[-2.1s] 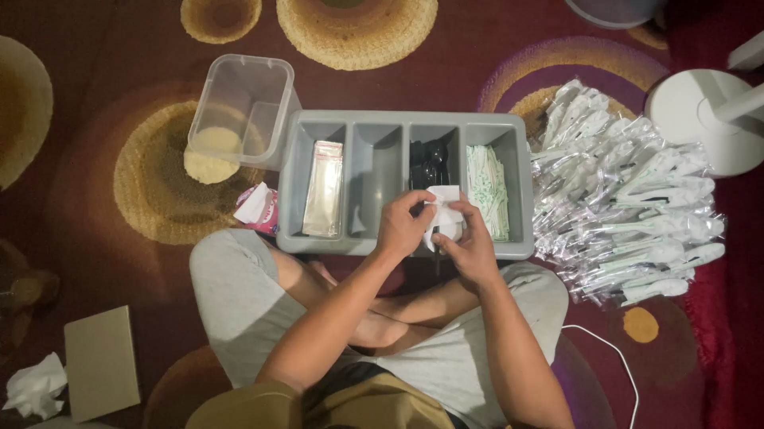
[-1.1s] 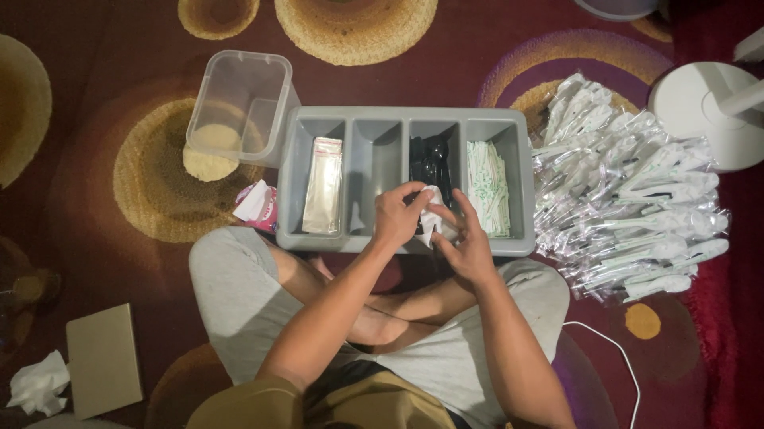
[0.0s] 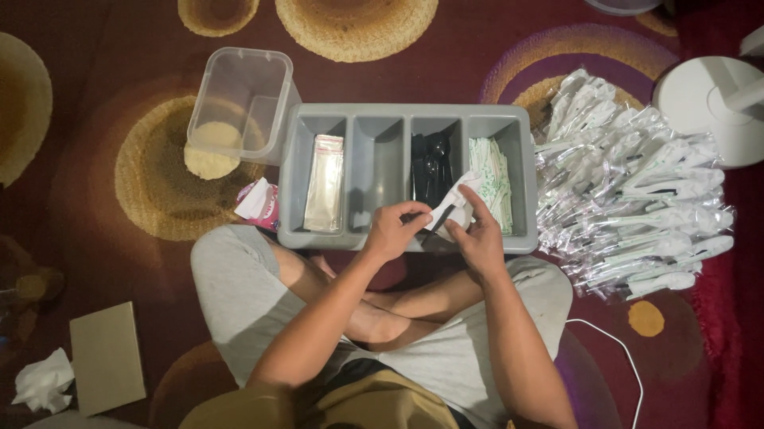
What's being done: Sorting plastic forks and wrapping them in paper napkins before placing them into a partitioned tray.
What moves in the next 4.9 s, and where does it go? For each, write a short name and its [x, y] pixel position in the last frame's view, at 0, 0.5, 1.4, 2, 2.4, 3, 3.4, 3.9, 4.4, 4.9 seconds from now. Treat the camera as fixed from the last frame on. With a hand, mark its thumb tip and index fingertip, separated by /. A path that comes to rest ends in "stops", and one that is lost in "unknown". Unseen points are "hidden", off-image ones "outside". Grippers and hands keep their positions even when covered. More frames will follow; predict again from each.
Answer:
black fork wrapped in white napkin: [452, 205] [455, 203] [470, 201] [473, 198] [472, 196] [466, 196] [464, 199] [464, 198] [480, 193] [588, 210]
left hand: [426, 219]/[428, 213] [430, 229]/[431, 225] [457, 243]/[444, 235] [456, 230]/[454, 227] [448, 223]/[444, 224] [433, 216]/[430, 217] [431, 216]/[429, 223] [431, 222]/[431, 223] [440, 222]/[441, 223] [433, 206]/[434, 205]
right hand: [447, 226]/[462, 187] [445, 222]/[462, 185] [457, 204]/[483, 182] [458, 200]/[485, 181] [456, 204]/[482, 185] [451, 206]/[476, 185] [444, 212]/[472, 185] [445, 217]/[475, 184] [460, 209]/[497, 181] [565, 213]/[607, 205]

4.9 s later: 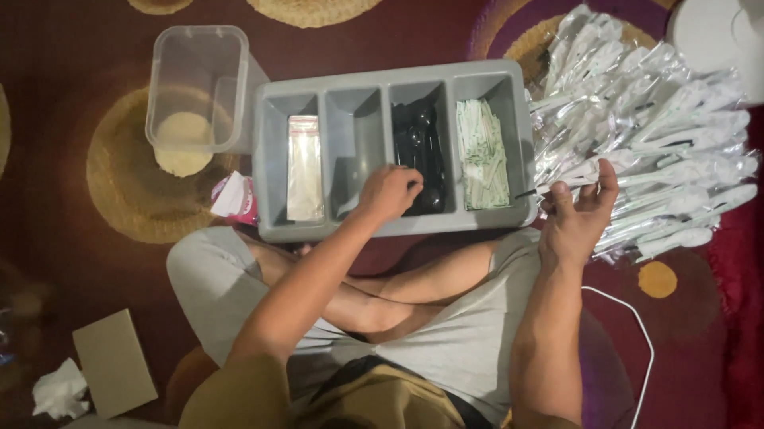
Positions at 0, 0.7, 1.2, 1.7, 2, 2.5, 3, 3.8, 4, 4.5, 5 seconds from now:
black fork wrapped in white napkin: [585, 174] [581, 181] [565, 172] [493, 173] [472, 172] [482, 175] [471, 176] [467, 181] [467, 181] [401, 230] [422, 207]
white and green wrapped toothpick: hidden hidden [497, 176] [481, 183] [460, 185] [467, 192] [460, 191] [455, 197] [455, 197] [392, 244] [412, 225]
clear plastic sleeve: [304, 168] [304, 168] [304, 168] [304, 168] [304, 168] [304, 168] [304, 168] [296, 171] [287, 178] [355, 216] [382, 211]
left hand: [417, 185]/[419, 183] [499, 178]/[499, 161] [493, 177]/[492, 178] [464, 198]/[469, 193] [445, 198]/[449, 191] [386, 200]/[386, 198] [306, 186]/[307, 193] [285, 183]/[292, 189] [281, 173]/[281, 173] [343, 199]/[344, 192] [346, 192]/[353, 195]
right hand: [560, 180]/[606, 167] [559, 188]/[602, 169] [539, 187]/[581, 163] [471, 201]/[502, 159] [458, 200]/[481, 158] [469, 192]/[491, 157] [461, 191]/[482, 163] [457, 194]/[476, 165] [457, 197]/[473, 167] [385, 261]/[398, 220] [408, 230]/[427, 191]

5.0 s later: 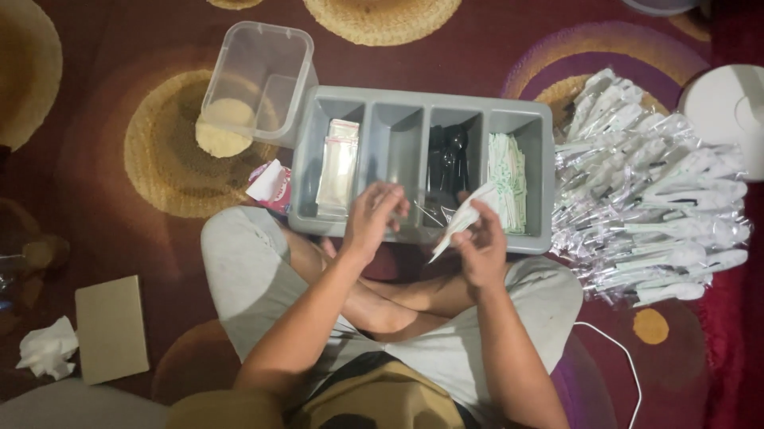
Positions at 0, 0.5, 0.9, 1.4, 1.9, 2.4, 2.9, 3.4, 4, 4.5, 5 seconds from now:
black fork wrapped in white napkin: [467, 216] [466, 211] [460, 210] [428, 245] [431, 243] [430, 238] [431, 230] [432, 223] [431, 217] [407, 198] [416, 189]
white and green wrapped toothpick: [454, 231] [455, 227] [450, 225] [429, 262] [431, 258] [432, 255] [432, 246] [434, 242] [432, 236] [416, 213] [423, 202]
clear plastic sleeve: [425, 213] [436, 222] [431, 223] [405, 200] [408, 204] [420, 215] [426, 210] [429, 201] [424, 194] [397, 172] [409, 170]
left hand: [399, 189]/[401, 193] [433, 218]/[428, 211] [434, 217]/[432, 216] [404, 187]/[402, 189] [413, 200]/[411, 199] [414, 214]/[417, 210] [422, 221]/[418, 217] [421, 230]/[422, 228] [432, 226]/[422, 227] [423, 206]/[409, 197] [433, 222]/[414, 211]
right hand: [449, 235]/[473, 202] [456, 229]/[477, 197] [449, 228]/[467, 196] [429, 268]/[425, 235] [432, 264]/[426, 233] [433, 262]/[434, 219] [434, 253]/[454, 205] [435, 248]/[459, 200] [436, 244]/[463, 199] [424, 242]/[436, 217] [429, 233]/[432, 225]

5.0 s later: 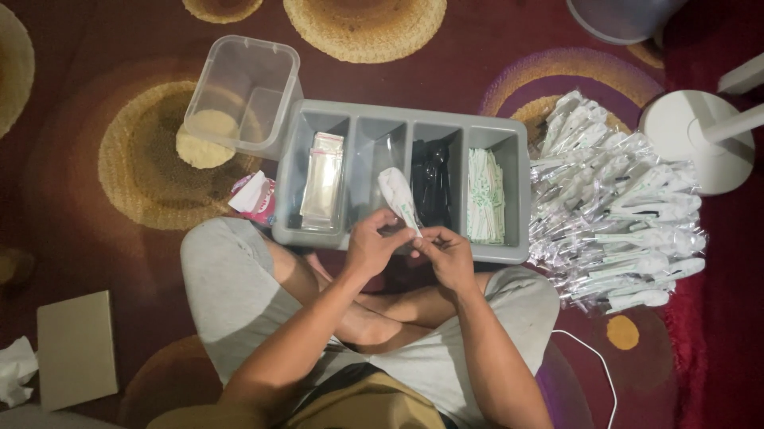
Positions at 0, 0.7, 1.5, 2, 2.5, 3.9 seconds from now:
black fork wrapped in white napkin: [400, 200] [386, 198] [385, 196] [422, 228] [449, 223] hidden
white and green wrapped toothpick: [407, 213] [396, 213] [399, 214] [419, 252] [439, 242] hidden
clear plastic sleeve: [393, 182] [382, 187] [390, 203] [418, 242] [442, 234] hidden
left hand: [417, 233]/[399, 222] [396, 204]/[386, 216] [410, 223]/[399, 224] [421, 263]/[416, 258] [423, 259]/[420, 257] [320, 197]/[312, 186]
right hand: [413, 243]/[416, 235] [413, 252]/[423, 228] [413, 247]/[427, 220] [429, 255]/[418, 234] [443, 239]/[454, 217] [473, 265]/[474, 235]

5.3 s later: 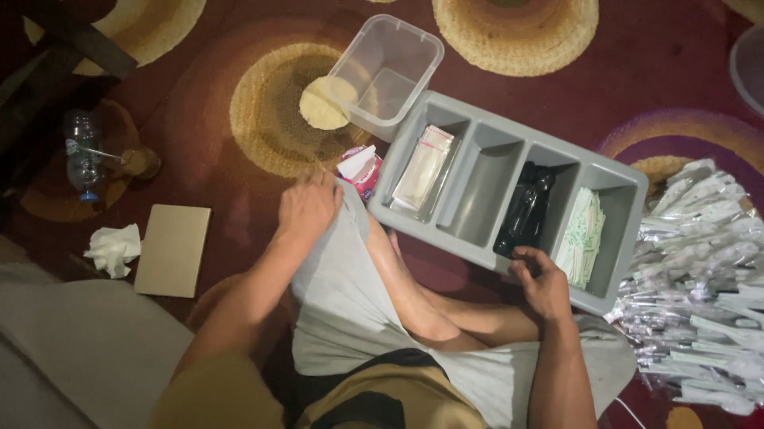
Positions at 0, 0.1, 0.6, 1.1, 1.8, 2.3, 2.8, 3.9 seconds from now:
white paper napkin: [356, 162] [356, 162] [356, 162] [356, 162] [356, 162] [356, 162] [356, 162] [503, 246]
left hand: [340, 189]/[327, 185] [342, 188]/[330, 185] [342, 186]/[328, 180] [340, 191]/[328, 187] [344, 200]/[324, 198] [340, 197]/[323, 194] [360, 183]/[344, 188] [497, 221]/[494, 212]
right hand: [515, 268]/[517, 255] [514, 267]/[517, 255] [511, 269]/[515, 256] [510, 268]/[514, 255] [518, 270]/[520, 255] [518, 269]/[519, 253] [521, 275]/[520, 256] [505, 256]/[520, 231]

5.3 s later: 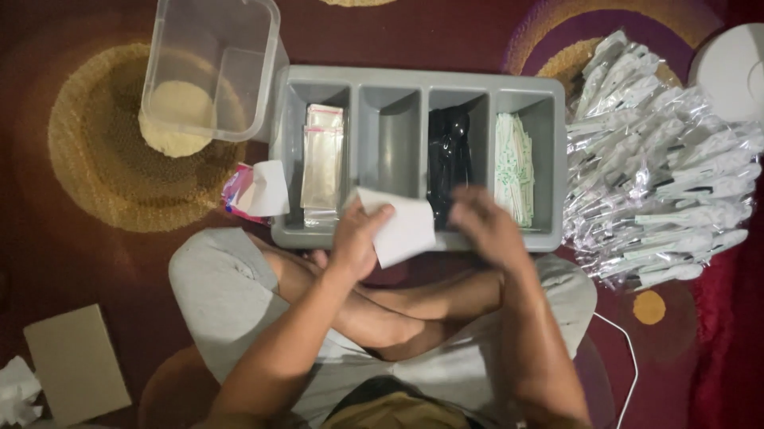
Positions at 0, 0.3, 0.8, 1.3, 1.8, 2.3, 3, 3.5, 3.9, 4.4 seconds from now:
white paper napkin: [399, 226] [382, 186] [382, 189] [401, 206] [400, 209] [427, 238] [423, 238] [420, 218] [420, 217] [426, 211]
black plastic fork: hidden hidden [474, 159] [411, 201] [406, 207] [430, 231] [423, 235] [414, 227] [413, 224] [423, 223]
left hand: [395, 208]/[385, 196] [382, 191]/[367, 162] [383, 196]/[361, 159] [410, 211]/[401, 178] [408, 222]/[399, 186] [427, 251]/[418, 195] [426, 245]/[420, 204] [419, 226]/[398, 188] [419, 228]/[396, 182] [412, 211]/[395, 185]
right hand: [451, 210]/[455, 192] [456, 172]/[464, 155] [464, 174]/[474, 163] [416, 232]/[423, 219] [442, 216]/[444, 221] [471, 201]/[443, 200] [452, 224]/[441, 218] [448, 229]/[438, 228] [431, 235]/[420, 206] [417, 240]/[424, 211]

